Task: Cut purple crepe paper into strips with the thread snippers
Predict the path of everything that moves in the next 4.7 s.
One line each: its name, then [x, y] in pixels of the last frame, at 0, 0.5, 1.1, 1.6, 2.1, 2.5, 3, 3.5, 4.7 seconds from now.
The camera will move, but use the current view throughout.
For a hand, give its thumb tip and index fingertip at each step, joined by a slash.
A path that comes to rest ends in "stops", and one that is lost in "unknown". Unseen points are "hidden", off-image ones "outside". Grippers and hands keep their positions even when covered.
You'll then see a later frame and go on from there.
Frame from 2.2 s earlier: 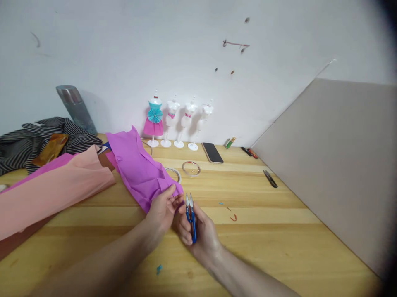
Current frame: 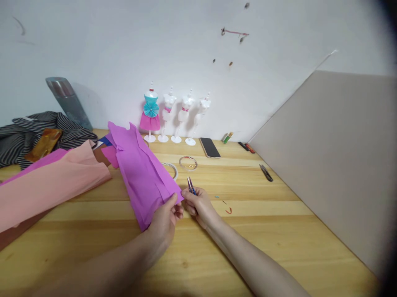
blue thread snippers: [192, 188] [190, 185] [197, 203] [200, 202] [202, 202] [202, 202] [205, 207] [203, 206] [198, 204]
left hand: [182, 192]/[178, 196] [183, 190]/[179, 192] [177, 188]/[174, 192] [179, 188]/[178, 187] [179, 188]/[178, 187] [180, 189]/[178, 188] stops
right hand: [180, 190]/[187, 199] [178, 188]/[185, 197] [195, 187]/[185, 199] [198, 203]/[191, 192] [200, 203]/[193, 194] [199, 202]/[194, 193] [205, 208]/[197, 195] [203, 208]/[196, 195] [197, 206]/[190, 195]

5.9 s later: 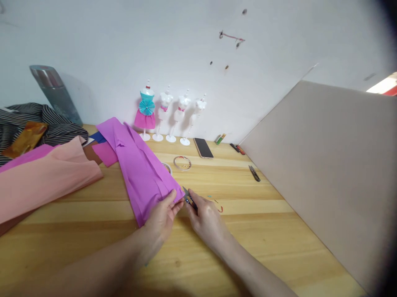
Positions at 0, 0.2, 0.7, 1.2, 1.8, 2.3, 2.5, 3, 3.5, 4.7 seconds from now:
blue thread snippers: [190, 200] [190, 200] [189, 200] [191, 202] [194, 208] [200, 213] stops
right hand: [189, 203]/[185, 191] [187, 202]/[185, 189] [189, 203]/[184, 190] [191, 205]/[186, 191] [191, 205]/[188, 203] [196, 202]/[185, 205] stops

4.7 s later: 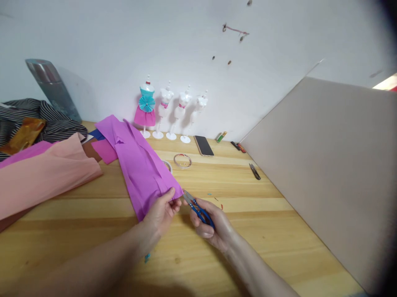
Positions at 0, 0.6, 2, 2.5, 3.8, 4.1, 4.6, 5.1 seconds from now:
blue thread snippers: [199, 210] [196, 212] [194, 202] [192, 198] [188, 193] stops
right hand: [194, 198]/[185, 204] [191, 199]/[185, 201] [192, 203]/[188, 193] [188, 200]/[186, 190] [187, 196]/[183, 188] stops

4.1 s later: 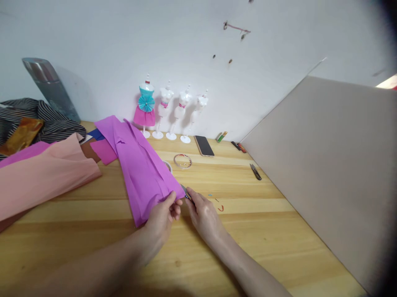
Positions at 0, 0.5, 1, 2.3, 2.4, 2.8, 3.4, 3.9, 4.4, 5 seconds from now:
blue thread snippers: [188, 195] [188, 195] [187, 194] [186, 191] [186, 191] [186, 191] [185, 189] [184, 188] [184, 188] [183, 185]
right hand: [187, 198]/[183, 189] [187, 197]/[183, 190] [186, 197]/[182, 189] [184, 193]/[179, 189] [184, 193]/[178, 190] [184, 193]/[179, 190] [182, 191]/[178, 189] [182, 191]/[178, 185] stops

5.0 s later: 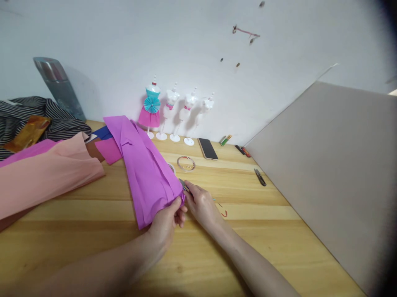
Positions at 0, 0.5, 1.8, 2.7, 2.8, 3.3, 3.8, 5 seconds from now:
purple crepe paper sheet: [145, 171] [145, 171] [146, 172] [146, 175] [146, 175] [141, 179] [135, 184] [140, 189]
blue thread snippers: [186, 188] [186, 188] [204, 192] [181, 174] [180, 174] [172, 182] [169, 186] [172, 186]
left hand: [185, 195]/[183, 203] [185, 195]/[183, 204] [185, 195]/[183, 203] [187, 204]/[189, 216] [194, 216]/[200, 232] [129, 159]/[122, 167] [116, 170]/[111, 176] [155, 183]/[156, 186]
right hand: [186, 191]/[180, 186] [186, 190]/[180, 185] [194, 194]/[193, 189] [171, 181]/[178, 183] [170, 182]/[179, 184] [160, 188]/[166, 190] [157, 193]/[164, 196] [165, 192]/[175, 196]

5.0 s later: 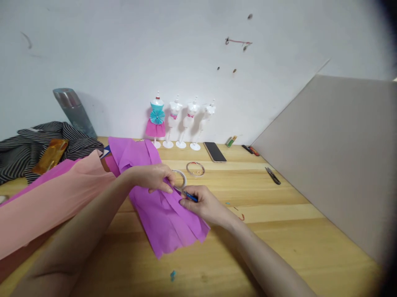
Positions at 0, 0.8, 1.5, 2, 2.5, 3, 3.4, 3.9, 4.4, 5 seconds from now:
purple crepe paper sheet: [158, 200] [163, 193] stops
blue thread snippers: [187, 195] [199, 189] [202, 181] [204, 186] [201, 187] [198, 186] stops
left hand: [171, 193]/[172, 196] [171, 181]/[171, 183] [178, 185]/[178, 188] [177, 181]/[179, 183] [179, 182]/[181, 186] [181, 182]/[182, 186] [181, 185]/[184, 186] [182, 184]/[186, 188] stops
right hand: [181, 202]/[191, 205] [187, 200]/[198, 201] [197, 187]/[196, 188] [207, 183]/[222, 199] [203, 185]/[218, 199] [199, 182]/[213, 199] stops

